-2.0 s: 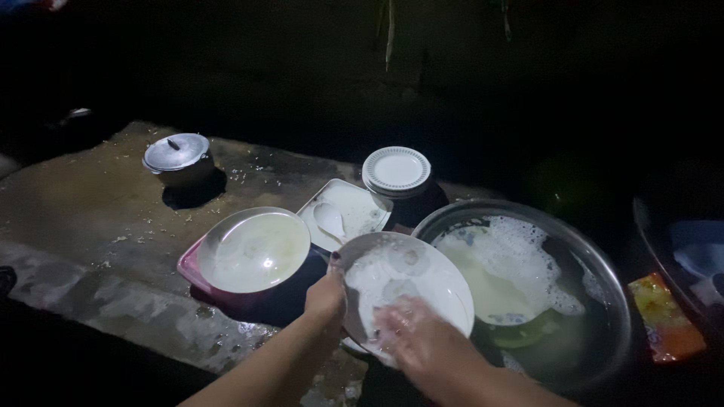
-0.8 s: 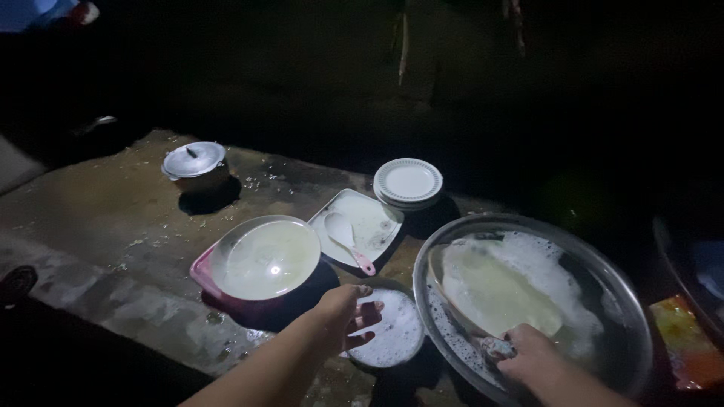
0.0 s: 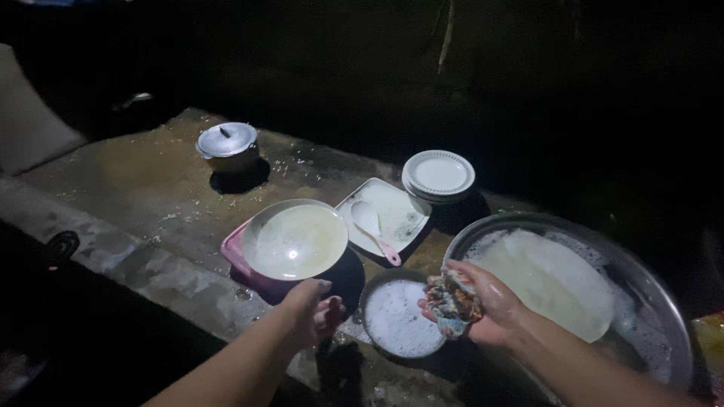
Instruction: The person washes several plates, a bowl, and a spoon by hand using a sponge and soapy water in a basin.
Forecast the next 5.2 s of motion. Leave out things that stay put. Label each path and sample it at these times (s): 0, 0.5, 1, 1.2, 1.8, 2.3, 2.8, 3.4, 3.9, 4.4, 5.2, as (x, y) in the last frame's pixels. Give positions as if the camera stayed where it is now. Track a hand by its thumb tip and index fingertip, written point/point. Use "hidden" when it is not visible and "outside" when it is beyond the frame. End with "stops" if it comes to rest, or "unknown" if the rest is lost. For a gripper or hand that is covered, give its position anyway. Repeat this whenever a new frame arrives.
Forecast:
round white plate with flower print: (294, 240) (291, 242) (288, 244) (287, 241) (287, 225) (295, 206) (302, 196) (332, 244) (380, 297) (390, 294) (396, 299)
multicolored dish sponge: (452, 301) (417, 323) (411, 332) (412, 341) (418, 336) (415, 323) (404, 325) (389, 239) (397, 247) (360, 306) (352, 310)
left hand: (328, 286)/(332, 296) (280, 274)/(283, 281) (273, 281)/(278, 278) (271, 282)/(277, 275) (278, 255)/(286, 254) (294, 226)/(282, 210) (295, 213)/(292, 200) (309, 245)/(322, 253) (323, 261)/(363, 276) (326, 271)/(358, 272) (339, 270)/(366, 272)
right hand: (452, 260)/(430, 280) (404, 285)/(400, 302) (399, 298)/(397, 313) (400, 308)/(398, 326) (408, 319)/(417, 334) (398, 323)/(415, 315) (392, 332)/(397, 317) (389, 222)/(375, 235) (401, 240)/(403, 263) (371, 351)/(348, 315) (362, 319)/(358, 310)

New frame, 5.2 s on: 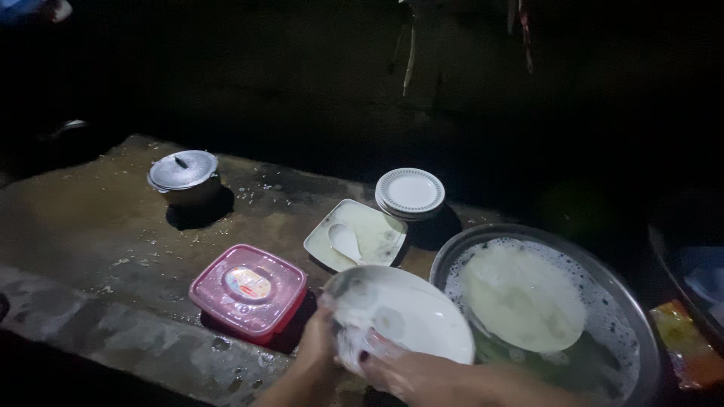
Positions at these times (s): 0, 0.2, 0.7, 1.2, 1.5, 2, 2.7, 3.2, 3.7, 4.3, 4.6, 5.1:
round white plate with flower print: (398, 322) (385, 335) (410, 330) (417, 288) (394, 284) (376, 280) (385, 311) (414, 301) (421, 280) (403, 285) (389, 298) (430, 328)
multicolored dish sponge: (358, 343) (413, 323) (350, 329) (391, 234) (464, 231) (438, 281) (394, 229) hidden hidden hidden (475, 301) (433, 293)
left hand: (331, 298)/(358, 296) (321, 294)/(352, 302) (341, 289)/(383, 309) (324, 249)/(361, 276) (329, 262)/(328, 275) (316, 225)/(322, 252) (384, 236)/(386, 255) (428, 236)/(422, 265) (475, 353)/(453, 305) (352, 267)/(328, 239) (329, 291)/(339, 294) (359, 288)/(380, 306)
right hand: (372, 351)/(362, 341) (401, 361)/(394, 342) (341, 342)/(343, 337) (373, 253)/(382, 264) (439, 216)/(436, 214) (428, 273)/(437, 283) (398, 243)/(401, 213) (443, 232)/(429, 245) (415, 295)/(406, 298) (461, 295)/(449, 290) (466, 260)/(443, 282) (425, 249)/(418, 267)

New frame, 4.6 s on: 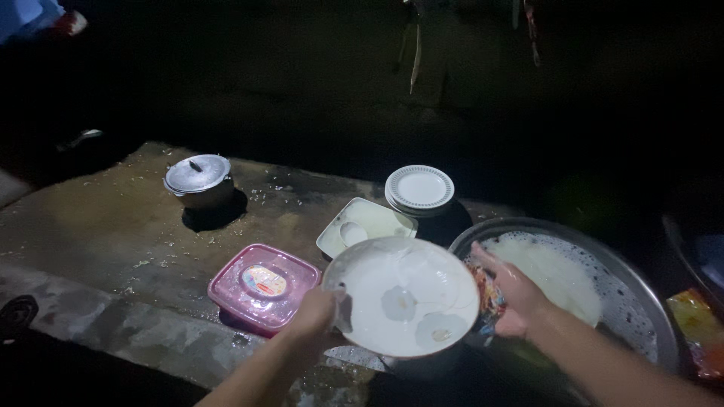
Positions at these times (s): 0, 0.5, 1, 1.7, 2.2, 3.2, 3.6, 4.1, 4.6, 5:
round white plate with flower print: (400, 296) (440, 327) (464, 336) (474, 303) (536, 306) (542, 288) stops
multicolored dish sponge: (486, 296) (444, 288) (433, 268) (474, 319) (537, 330) (412, 305) (397, 299) (380, 291) (363, 284) (396, 317)
white serving spoon with pink handle: (353, 234) (353, 234) (353, 234) (353, 234) (353, 234) (353, 234) (327, 232) (317, 225) (252, 199) (296, 211)
left hand: (340, 289)/(350, 291) (370, 285)/(390, 303) (382, 283)/(402, 302) (446, 278)/(461, 297) (489, 300)/(503, 315) (366, 320)/(376, 325) (332, 324)/(343, 330) (317, 305)/(328, 311) (331, 259)/(341, 275) (353, 274)/(366, 283)
right hand: (476, 256)/(454, 278) (435, 245)/(428, 263) (417, 297)/(431, 256) (489, 349)/(485, 331) (554, 347)/(530, 328) (400, 293)/(407, 312) (389, 278)/(404, 271) (390, 281)/(402, 275) (355, 267)/(348, 273) (387, 280)/(379, 317)

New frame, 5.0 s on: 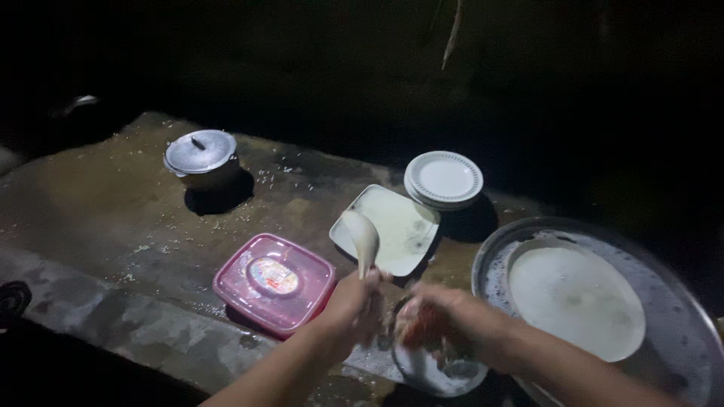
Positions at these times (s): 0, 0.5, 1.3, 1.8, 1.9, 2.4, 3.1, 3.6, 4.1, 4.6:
multicolored dish sponge: (425, 328) (434, 260) (497, 247) (465, 283) (450, 287) (435, 281) (449, 304) (438, 319) (432, 332) (432, 332)
white serving spoon with pink handle: (364, 246) (405, 246) (496, 244) (426, 277) (423, 274) (446, 261) (415, 306) (416, 285) (572, 309) (641, 344)
left hand: (375, 274)/(388, 285) (458, 316)/(473, 310) (485, 278)/(490, 305) (416, 301)/(413, 316) (416, 298)/(422, 312) (435, 292)/(442, 317) (395, 351)/(383, 342) (427, 309)/(438, 317) (533, 352)/(536, 367) (536, 356)/(545, 364)
right hand: (416, 286)/(405, 327) (437, 258)/(447, 281) (496, 228)/(480, 235) (484, 268)/(461, 273) (468, 260)/(445, 273) (437, 259)/(425, 272) (449, 307)/(459, 291) (448, 282)/(444, 284) (563, 302)/(538, 308) (618, 330)/(604, 337)

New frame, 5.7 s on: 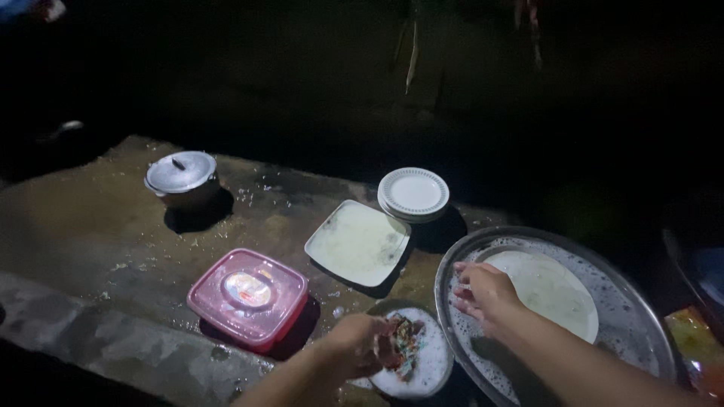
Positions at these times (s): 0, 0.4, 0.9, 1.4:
left hand: (387, 325)/(392, 336) (348, 302)/(356, 314) (335, 311)/(344, 312) (320, 314)/(332, 313)
right hand: (469, 274)/(456, 267) (457, 282)/(445, 269) (440, 272)/(436, 276) (414, 277)/(410, 276)

